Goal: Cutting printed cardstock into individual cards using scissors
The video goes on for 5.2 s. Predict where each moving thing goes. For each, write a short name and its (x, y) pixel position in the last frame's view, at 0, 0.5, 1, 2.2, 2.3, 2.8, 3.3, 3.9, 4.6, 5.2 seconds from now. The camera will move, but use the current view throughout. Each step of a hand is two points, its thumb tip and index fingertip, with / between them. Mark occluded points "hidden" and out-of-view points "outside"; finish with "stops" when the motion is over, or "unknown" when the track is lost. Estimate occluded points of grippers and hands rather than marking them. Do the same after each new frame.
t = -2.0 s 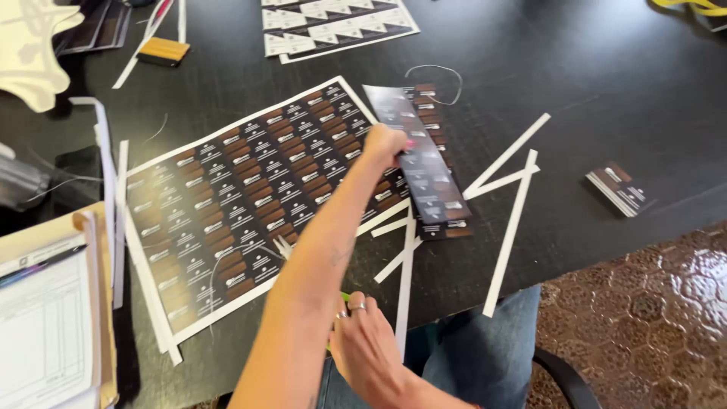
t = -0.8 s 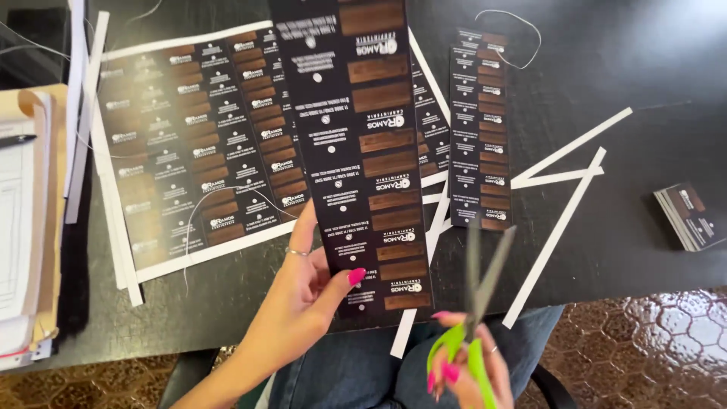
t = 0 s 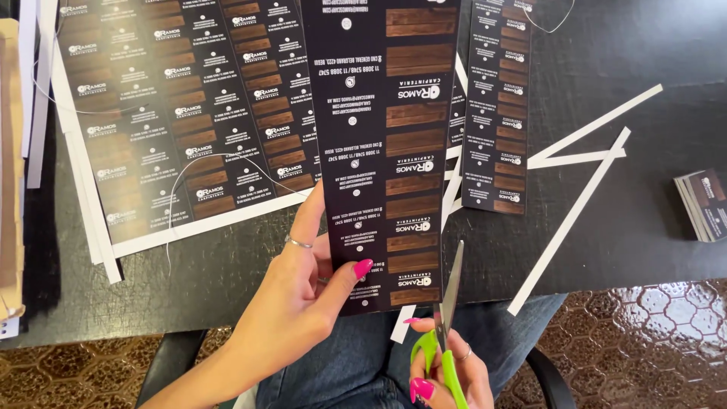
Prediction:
green-handled scissors: (443, 335) (446, 333) (446, 332) (450, 330) (450, 331) (450, 329) (446, 326) (478, 311) (475, 312) (503, 285)
dark printed card strip: (383, 142) (386, 138) (388, 139) (391, 141) (390, 142) (387, 141) (385, 136) (435, 150) (439, 150) (467, 183)
left hand: (364, 264)/(340, 169) (366, 263)/(340, 166) (369, 264)/(342, 171) (367, 273)/(347, 179) (366, 271)/(346, 178) (367, 273)/(344, 181) (364, 268)/(345, 177) (384, 286)/(387, 198) (391, 289)/(387, 201) (409, 313)/(416, 223)
right hand: (412, 376)/(411, 324) (417, 376)/(414, 324) (418, 373)/(417, 324) (419, 364)/(419, 337) (423, 364)/(419, 339) (416, 358)/(420, 342) (412, 348)/(419, 340) (432, 342)/(450, 312) (428, 341)/(439, 313) (435, 331)/(471, 318)

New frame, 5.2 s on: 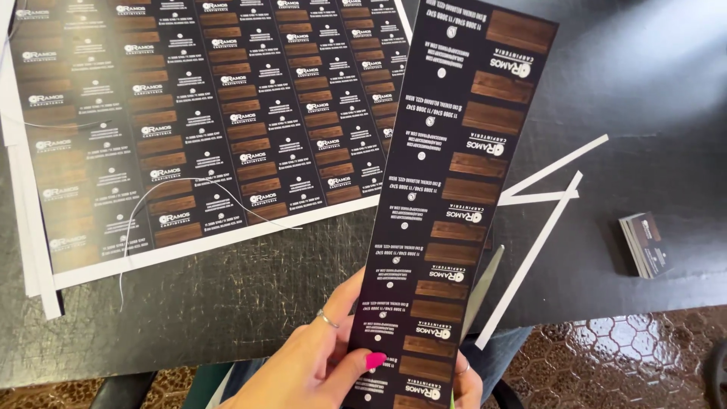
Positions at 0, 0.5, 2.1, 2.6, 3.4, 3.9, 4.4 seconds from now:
green-handled scissors: (470, 318) (471, 304) hidden hidden (465, 297) (462, 290) (462, 280)
dark printed card strip: (441, 222) (440, 222) (405, 275) (403, 279) (414, 298) stops
left hand: (381, 352)/(390, 258) (376, 354)/(385, 257) (360, 329)/(380, 285) (363, 334)/(381, 291) (373, 347)/(391, 307) (372, 347)/(386, 307) (372, 346)/(380, 305)

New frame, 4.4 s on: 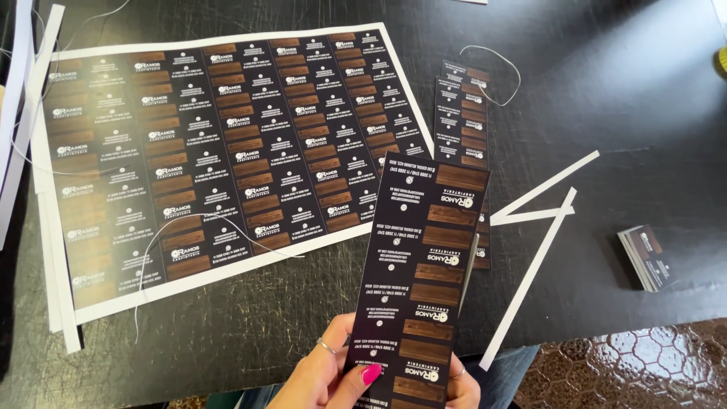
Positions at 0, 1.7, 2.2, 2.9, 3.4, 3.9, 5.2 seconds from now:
green-handled scissors: (463, 295) (484, 277) (479, 266) (469, 307) (723, 337) (547, 297) (559, 288)
dark printed card strip: (413, 312) hidden hidden (271, 222) (590, 266) stops
dark printed card strip: (461, 145) (461, 145) (461, 145) (461, 145) (476, 177) (475, 167) (292, 23)
right hand: (416, 364)/(430, 350) (430, 335)/(438, 303) (423, 341)/(435, 303) (477, 372)/(418, 294) (665, 338)/(700, 322) (512, 313)/(552, 282) (524, 298)/(541, 264)

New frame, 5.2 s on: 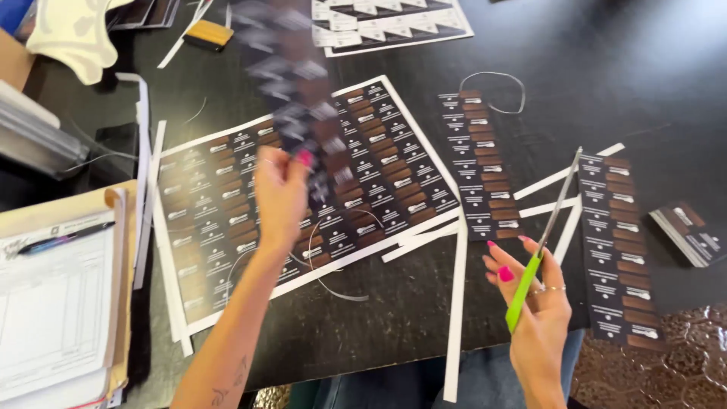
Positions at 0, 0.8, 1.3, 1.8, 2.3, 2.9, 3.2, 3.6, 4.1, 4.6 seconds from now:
green-handled scissors: (536, 257) (435, 368) (432, 368) (434, 366) (434, 363) (438, 366) (440, 365) (442, 366) (442, 367) (449, 372)
dark printed card strip: (293, 97) (318, 216) (320, 219) (325, 219) (326, 221) (324, 222) (324, 222) (323, 222) (324, 222) (340, 229)
left hand: (302, 158)/(295, 163) (317, 282)/(303, 256) (316, 284)/(304, 255) (320, 285)/(307, 256) (319, 288)/(308, 255) (319, 287)/(306, 256) (319, 287)/(307, 259) (318, 287)/(307, 261) (316, 286)/(307, 259) (328, 297)/(325, 263)
right hand: (504, 269)/(521, 240) (408, 408)/(410, 374) (406, 408)/(406, 374) (409, 407)/(408, 373) (410, 399)/(408, 372) (420, 396)/(412, 381) (427, 401)/(415, 384) (426, 400)/(419, 389) (417, 396)/(420, 389) (418, 400)/(421, 386)

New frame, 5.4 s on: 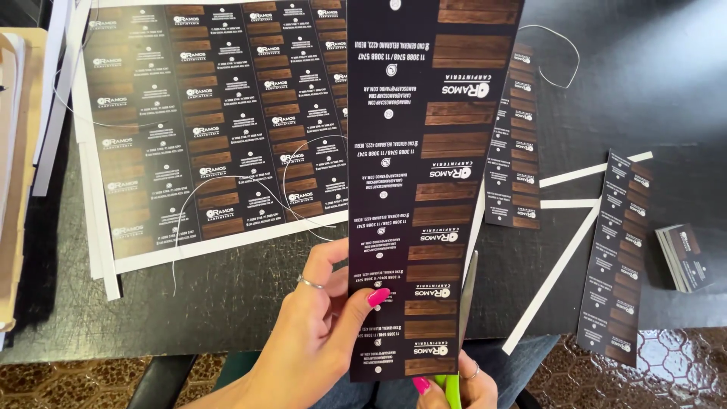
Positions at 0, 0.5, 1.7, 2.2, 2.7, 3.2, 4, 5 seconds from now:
green-handled scissors: (461, 341) (460, 334) (483, 311) (480, 312) (478, 305) (477, 297) (488, 313) (487, 308)
dark printed card strip: (417, 193) (413, 190) (447, 217) (444, 219) (443, 220) (440, 222) (444, 274) (444, 278)
left hand: (377, 294)/(374, 249) (376, 292)/(374, 247) (392, 322)/(403, 269) (391, 319)/(405, 262) (395, 321)/(402, 263) (395, 320)/(402, 262) (395, 319)/(418, 285) (396, 323)/(417, 286)
right hand: (422, 374)/(446, 344) (425, 375)/(436, 340) (436, 371)/(458, 341) (390, 332)/(455, 338) (419, 347)/(447, 334) (462, 351)/(478, 333) (443, 367)/(448, 344) (441, 358)/(447, 347)

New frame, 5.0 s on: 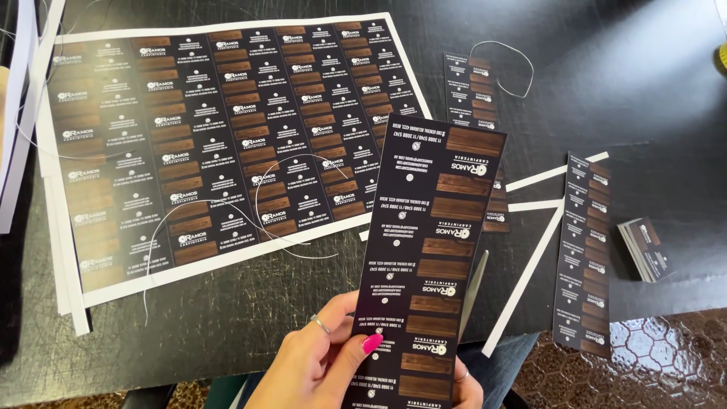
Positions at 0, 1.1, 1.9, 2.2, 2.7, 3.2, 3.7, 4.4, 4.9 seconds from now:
green-handled scissors: (466, 312) (478, 296) (485, 288) (490, 281) (477, 282) (472, 291) (477, 287) (480, 279) (480, 275)
dark printed card strip: (418, 286) (425, 301) (433, 307) (426, 311) (418, 310) (417, 329) stops
left hand: (374, 334)/(393, 295) (384, 349)/(399, 313) (386, 356)/(398, 317) (389, 356)/(400, 318) (384, 358)/(389, 320) (396, 351)/(404, 301) (394, 353)/(401, 303) (390, 357)/(396, 307) (390, 356)/(394, 303)
right hand: (425, 366)/(431, 353) (442, 368)/(440, 345) (422, 356)/(452, 332) (391, 341)/(454, 337) (498, 330)/(517, 319) (448, 350)/(449, 329) (431, 353)/(443, 329) (412, 344)/(438, 334) (416, 339)/(445, 330)

